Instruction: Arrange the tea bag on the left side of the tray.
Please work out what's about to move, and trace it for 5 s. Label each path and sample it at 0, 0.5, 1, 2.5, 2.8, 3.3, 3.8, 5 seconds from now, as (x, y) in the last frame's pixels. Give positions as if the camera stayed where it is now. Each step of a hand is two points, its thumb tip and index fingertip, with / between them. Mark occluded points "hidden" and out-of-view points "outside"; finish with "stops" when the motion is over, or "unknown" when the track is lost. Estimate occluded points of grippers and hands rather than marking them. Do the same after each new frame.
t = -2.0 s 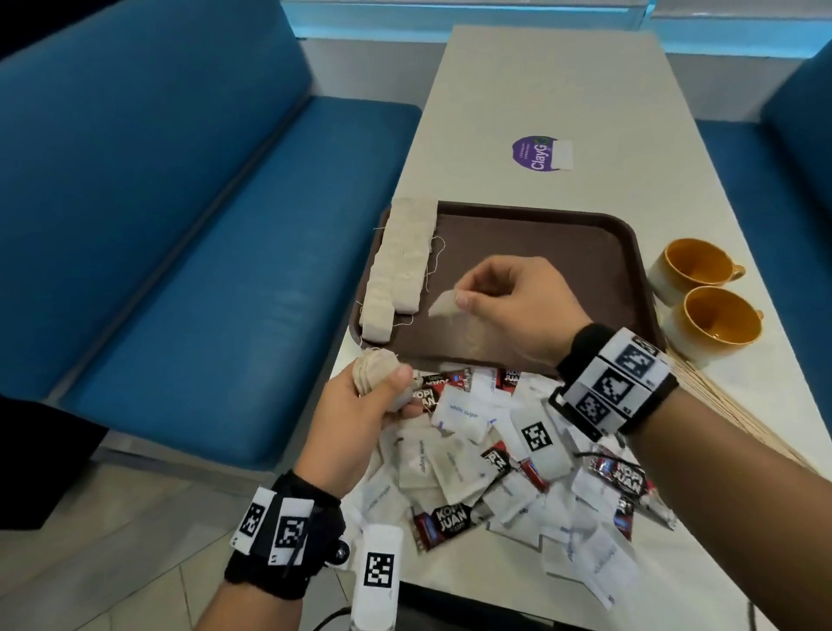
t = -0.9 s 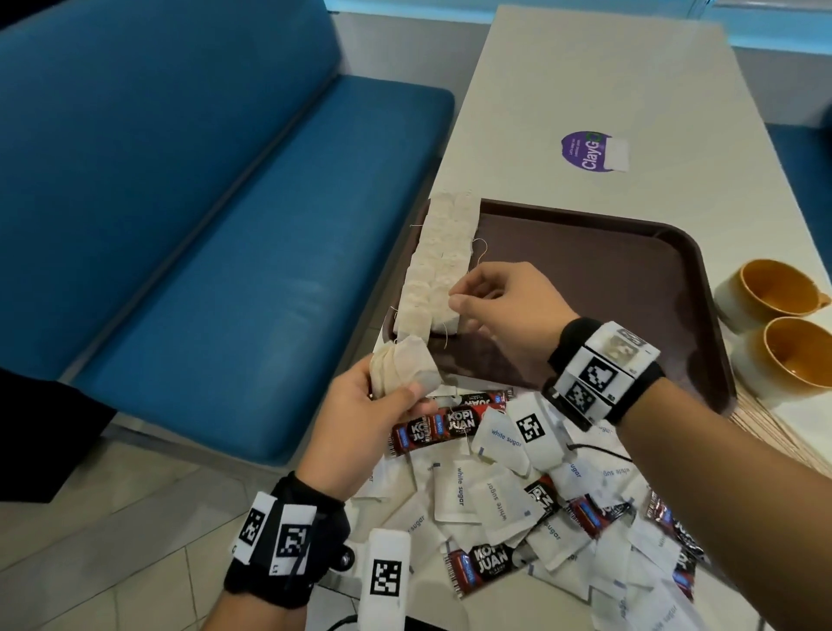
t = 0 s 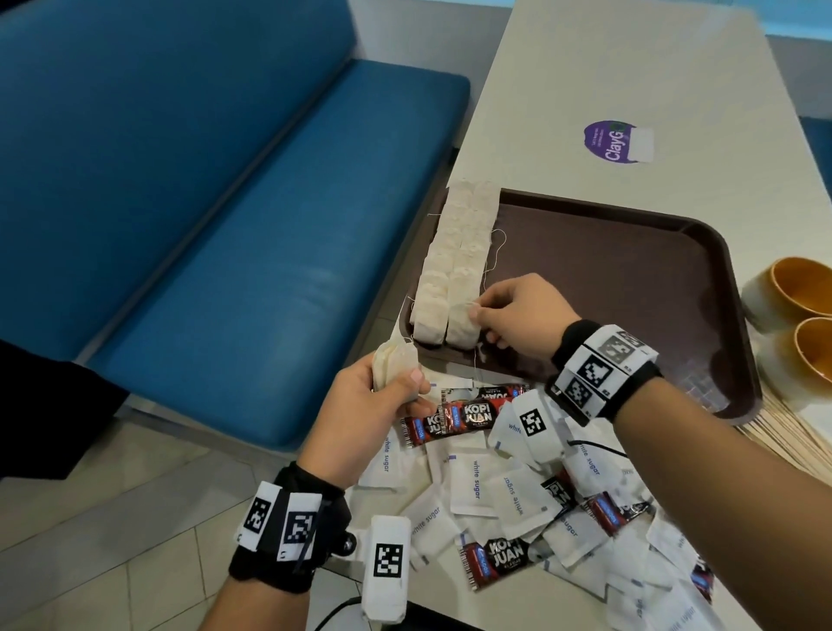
bunch of white tea bags: (395, 363) (391, 355) (419, 340) (413, 326) (392, 289) (421, 320) (434, 326) (433, 327)
white tea bag: hidden hidden (452, 337) (441, 327) (471, 306) (461, 334) stops
left hand: (414, 370)/(417, 370) (398, 383)/(412, 359) (431, 353)/(434, 336) (434, 337)/(437, 316) (405, 298)/(411, 298) (433, 326)/(429, 312) (440, 328)/(431, 288) (440, 347)/(447, 334)
right hand: (469, 309)/(474, 317) (465, 299)/(482, 295) (449, 331)/(453, 329) (444, 323)/(450, 327) (475, 298)/(483, 306) (468, 337)/(471, 331) (470, 331)/(489, 318) (478, 328)/(479, 334)

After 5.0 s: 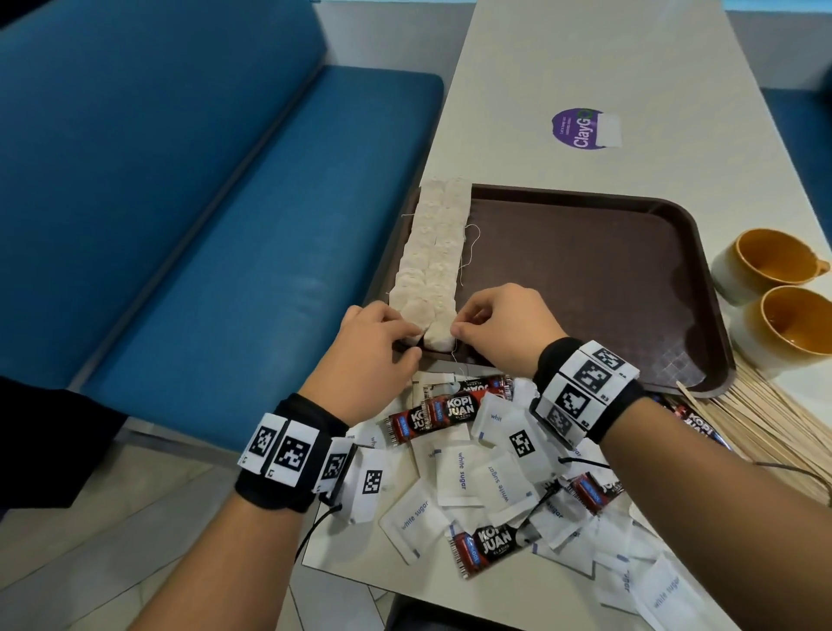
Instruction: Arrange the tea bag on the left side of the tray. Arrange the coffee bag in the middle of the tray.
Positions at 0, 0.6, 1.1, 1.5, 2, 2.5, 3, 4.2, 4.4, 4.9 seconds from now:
bunch of red coffee sachets: (478, 386) (428, 412) (442, 388) (467, 380) (461, 385) (470, 383) (477, 461) (514, 514) (512, 494) (620, 445)
red Kopi Juan coffee sachets: (437, 414) (461, 408) (486, 399) (586, 316) (599, 442) (563, 469) (535, 455) (693, 453) (769, 464) (777, 490)
pile of white sugar packets: (512, 492) (512, 492) (512, 492) (512, 492) (512, 492) (512, 492) (519, 495) (559, 490) stops
left hand: (418, 345)/(424, 331) (435, 434)/(436, 397) (420, 418)/(424, 414) (418, 408)/(452, 379) (440, 398)/(447, 389) (466, 401)/(458, 374) (434, 496)/(479, 479) (508, 530)/(491, 528) (490, 504)/(483, 516) (601, 467)/(601, 470)
right hand: (453, 323)/(455, 329) (460, 424)/(450, 388) (477, 418)/(492, 399) (567, 330)/(583, 325) (591, 452)/(570, 460) (551, 490)/(538, 464) (563, 488)/(536, 452) (666, 431)/(666, 431) (751, 466)/(709, 465) (776, 504)/(745, 507)

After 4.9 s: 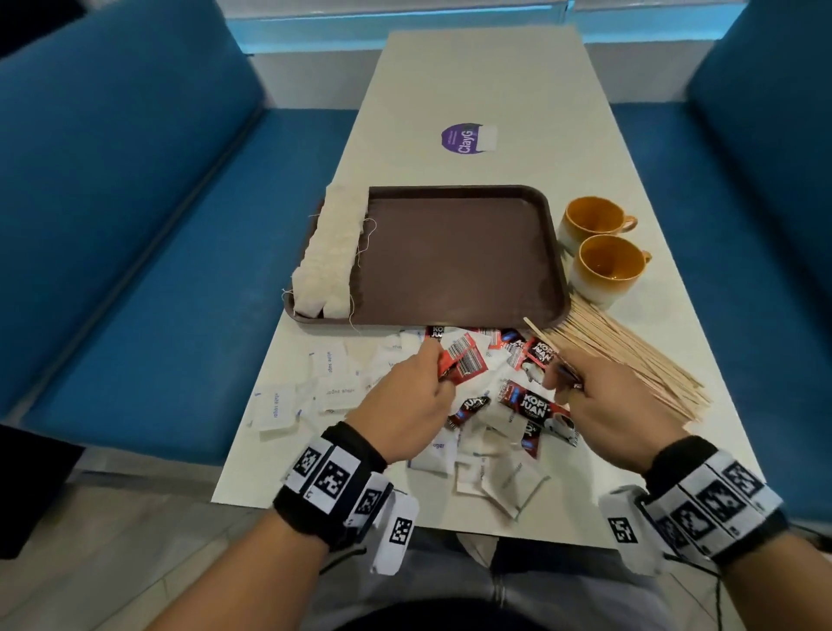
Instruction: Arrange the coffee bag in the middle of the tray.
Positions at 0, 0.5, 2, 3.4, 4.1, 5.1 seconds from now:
bunch of red coffee sachets: (459, 359) (464, 388) (413, 368) (481, 490) (388, 362) (416, 366)
red Kopi Juan coffee sachets: (566, 371) (539, 398) (542, 394) (526, 407) (526, 332) hidden
pile of white sugar packets: (429, 411) (429, 411) (429, 411) (411, 399) (426, 409) (426, 409)
left hand: (445, 377)/(442, 378) (472, 405)/(464, 376) (406, 395)/(395, 388) (469, 493)/(510, 462) (413, 363)/(408, 377) (420, 350)/(441, 358)
right hand: (576, 387)/(551, 391) (522, 425)/(529, 385) (528, 402)/(503, 386) (494, 425)/(532, 433) (532, 365)/(528, 345) (436, 395)/(434, 308)

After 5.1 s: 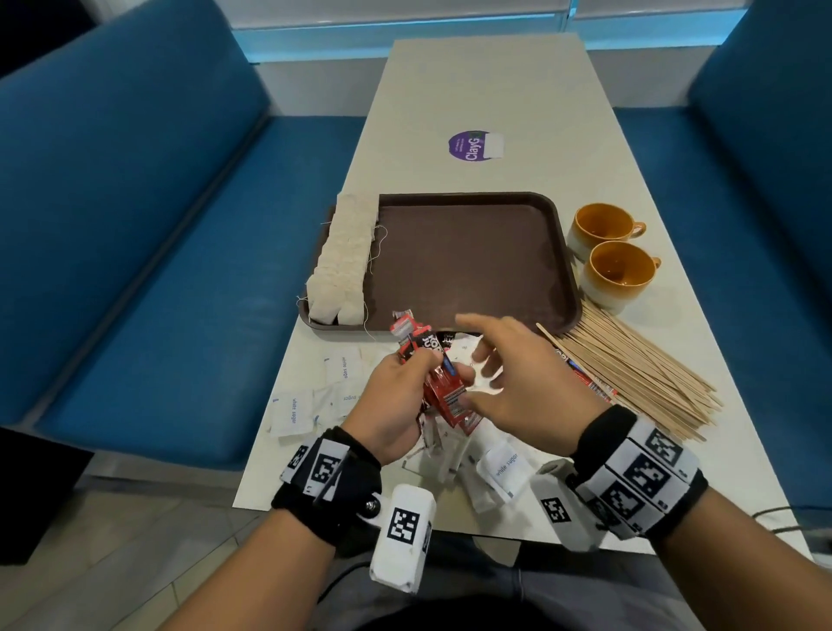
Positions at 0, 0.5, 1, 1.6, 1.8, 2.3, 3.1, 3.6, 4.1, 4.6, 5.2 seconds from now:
bunch of red coffee sachets: (434, 372) (446, 391) (452, 413) (486, 392) (490, 403) (473, 390) (470, 365) (478, 348) (447, 313) (440, 303) (473, 321)
red Kopi Juan coffee sachet: hidden (520, 345) (520, 345) (520, 345) (520, 345) (520, 345) (513, 346) (530, 314) (537, 310) (508, 314) hidden
left hand: (438, 357)/(459, 364) (483, 381)/(487, 387) (484, 412)/(492, 406) (488, 412)/(486, 390) (482, 419)/(483, 400) (469, 408)/(466, 380) (465, 381)/(473, 344) (469, 363)/(471, 339) (457, 352)/(450, 323) (449, 316)/(452, 320) (483, 349)/(491, 342)
right hand: (456, 401)/(452, 315) (437, 506)/(407, 316) (443, 480)/(401, 340) (548, 399)/(541, 365) (533, 406)/(524, 375) (524, 362)/(516, 342) (519, 356)/(518, 350) (542, 333)/(545, 333) (533, 346)/(543, 335) (509, 349)/(510, 344) (528, 360)/(546, 359)

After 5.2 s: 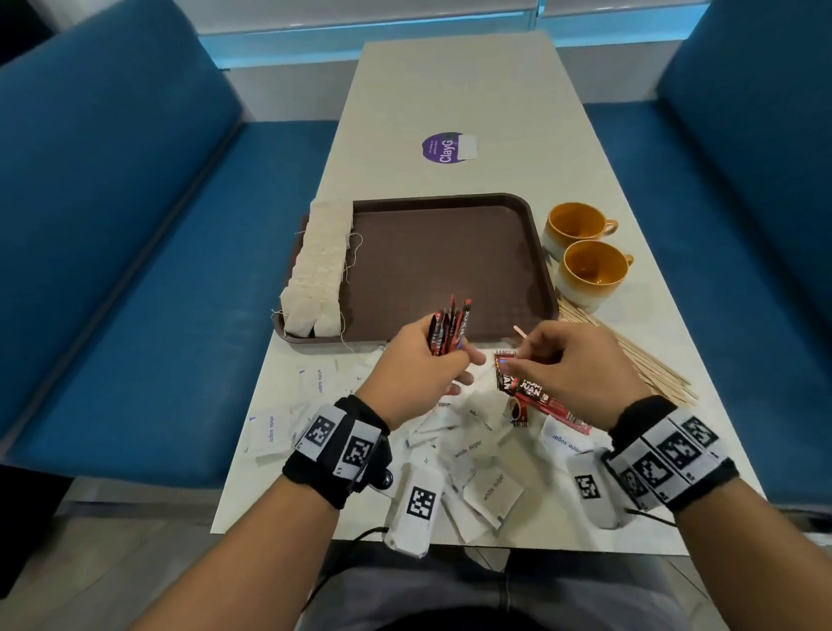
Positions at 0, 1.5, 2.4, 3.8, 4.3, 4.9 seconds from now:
bunch of red coffee sachets: (447, 329) (446, 485) (350, 451) (322, 406) (383, 323) (361, 306)
red Kopi Juan coffee sachet: (519, 411) hidden (486, 498) (454, 370) (397, 319) hidden
red Kopi Juan coffee sachet: (536, 394) (495, 363) (496, 479) (496, 355) (441, 303) (421, 308)
pile of white sugar packets: (439, 440) (394, 410) (428, 427) stops
left hand: (458, 357)/(467, 350) (428, 490)/(456, 476) (359, 478)/(348, 443) (352, 420)/(343, 405) (427, 353)/(410, 323) (399, 311)/(390, 310)
right hand: (504, 365)/(522, 364) (504, 373)/(506, 370) (489, 486)/(490, 485) (465, 357)/(469, 362) (411, 332)/(409, 310) (428, 318)/(421, 305)

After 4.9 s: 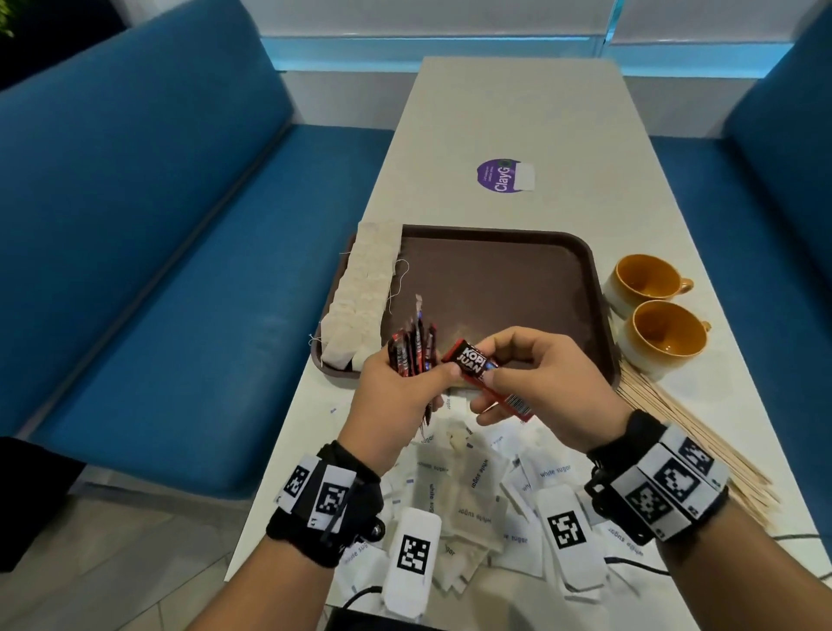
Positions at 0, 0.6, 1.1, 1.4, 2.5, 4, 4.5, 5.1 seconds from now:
bunch of red coffee sachets: (412, 355) (407, 378) (401, 384) (428, 365) (363, 344) (367, 312) (363, 310) (342, 307)
red Kopi Juan coffee sachet: (486, 376) (486, 366) (473, 392) (481, 423) (434, 216) (414, 218) stops
red Kopi Juan coffee sachet: hidden hidden hidden hidden hidden (389, 302) (429, 280) (418, 268)
left hand: (453, 365)/(444, 365) (450, 358)/(439, 364) (456, 373)/(427, 360) (485, 391)/(452, 369) (402, 328)/(390, 330) (390, 309)/(399, 299) (405, 295)/(393, 301) (382, 293)/(364, 301)
right hand: (486, 379)/(479, 364) (502, 376)/(483, 366) (495, 416)/(505, 409) (495, 404)/(488, 346) (455, 221)/(460, 213) (416, 233)/(420, 239) (417, 274)/(419, 279) (437, 266)/(428, 256)

